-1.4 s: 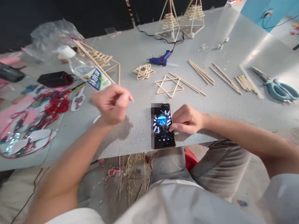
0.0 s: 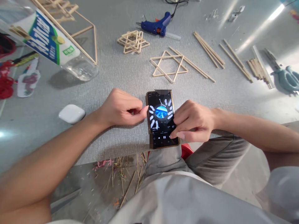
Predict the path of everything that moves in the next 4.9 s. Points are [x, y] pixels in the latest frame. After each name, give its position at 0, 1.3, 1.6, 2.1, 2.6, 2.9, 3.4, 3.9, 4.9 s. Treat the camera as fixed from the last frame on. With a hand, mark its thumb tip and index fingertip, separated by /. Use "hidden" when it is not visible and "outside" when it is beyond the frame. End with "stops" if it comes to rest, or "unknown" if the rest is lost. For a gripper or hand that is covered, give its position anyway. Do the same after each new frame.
left hand: [146, 106]/[130, 115] [148, 109]/[131, 116] [148, 110]/[131, 116] [149, 112]/[132, 116] [150, 112]/[132, 116] stops
right hand: [176, 135]/[180, 140] [175, 135]/[183, 138] [176, 135]/[179, 140] [176, 134]/[172, 140] [176, 134]/[175, 140] [177, 134]/[172, 140] stops

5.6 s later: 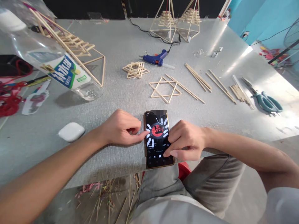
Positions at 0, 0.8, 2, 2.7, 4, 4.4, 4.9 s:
right hand: [170, 154]/[165, 159] [171, 151]/[165, 159] [171, 154]/[166, 160] [170, 152]/[165, 158] [169, 157]/[157, 157] [176, 144]/[169, 148] [176, 145]/[174, 149]

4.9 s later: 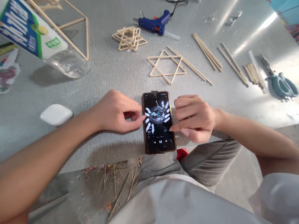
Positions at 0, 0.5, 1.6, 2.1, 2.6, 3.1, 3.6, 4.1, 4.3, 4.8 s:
right hand: [181, 131]/[177, 135] [179, 132]/[175, 135] [178, 117]/[175, 123] [180, 101]/[183, 112] [177, 105]/[173, 110] [171, 124]/[158, 122] [175, 111]/[162, 112] [175, 103]/[161, 104] [174, 104]/[162, 106] [173, 113]/[158, 112]

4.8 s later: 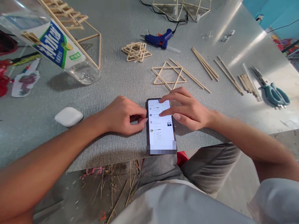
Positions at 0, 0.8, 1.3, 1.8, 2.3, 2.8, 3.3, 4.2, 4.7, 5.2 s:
right hand: [174, 117]/[160, 116] [171, 115]/[159, 114] [174, 110]/[161, 110] [177, 117]/[165, 121] [175, 108]/[163, 108] [173, 111]/[164, 112] [177, 102]/[170, 117] [174, 114]/[164, 123] [176, 99]/[163, 108] [170, 125]/[159, 131]

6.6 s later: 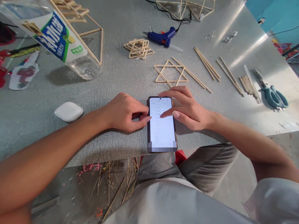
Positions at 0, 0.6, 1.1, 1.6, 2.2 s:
right hand: [174, 115]/[160, 116] [175, 110]/[162, 112] [176, 109]/[163, 112] [176, 116]/[163, 121] [178, 99]/[163, 101]

